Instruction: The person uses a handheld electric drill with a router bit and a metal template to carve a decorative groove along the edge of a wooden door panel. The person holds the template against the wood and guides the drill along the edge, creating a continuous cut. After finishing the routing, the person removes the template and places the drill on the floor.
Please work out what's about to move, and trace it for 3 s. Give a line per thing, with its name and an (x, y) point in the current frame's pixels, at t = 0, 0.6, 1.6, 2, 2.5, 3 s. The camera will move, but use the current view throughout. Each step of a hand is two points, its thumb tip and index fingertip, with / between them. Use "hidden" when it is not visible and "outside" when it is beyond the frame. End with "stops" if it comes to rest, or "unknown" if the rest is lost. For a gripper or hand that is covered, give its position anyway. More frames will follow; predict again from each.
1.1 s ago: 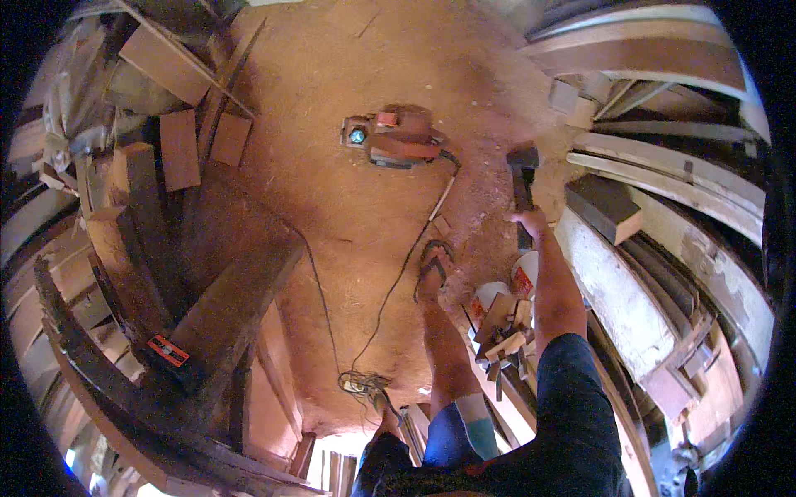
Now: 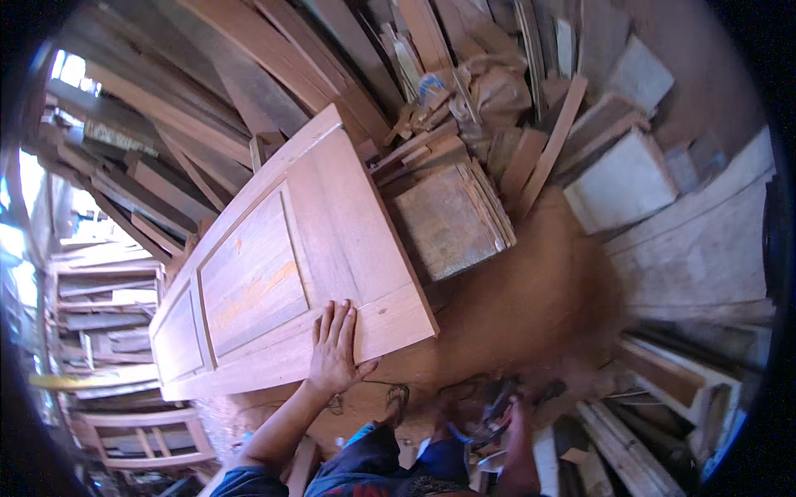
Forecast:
red electric hand planer with cord: (488, 405) (555, 364) (475, 179) (495, 180) (458, 255) (363, 316)
left hand: (379, 358)/(349, 310) (395, 358)/(370, 308) (453, 430)/(449, 420) (410, 322)/(374, 315) (401, 387)/(374, 387) (492, 307)/(480, 295)
right hand: (511, 397)/(514, 394) (542, 403)/(560, 380) (435, 184)/(436, 168) (472, 187)/(470, 173) (453, 271)/(444, 257) (322, 338)/(315, 327)

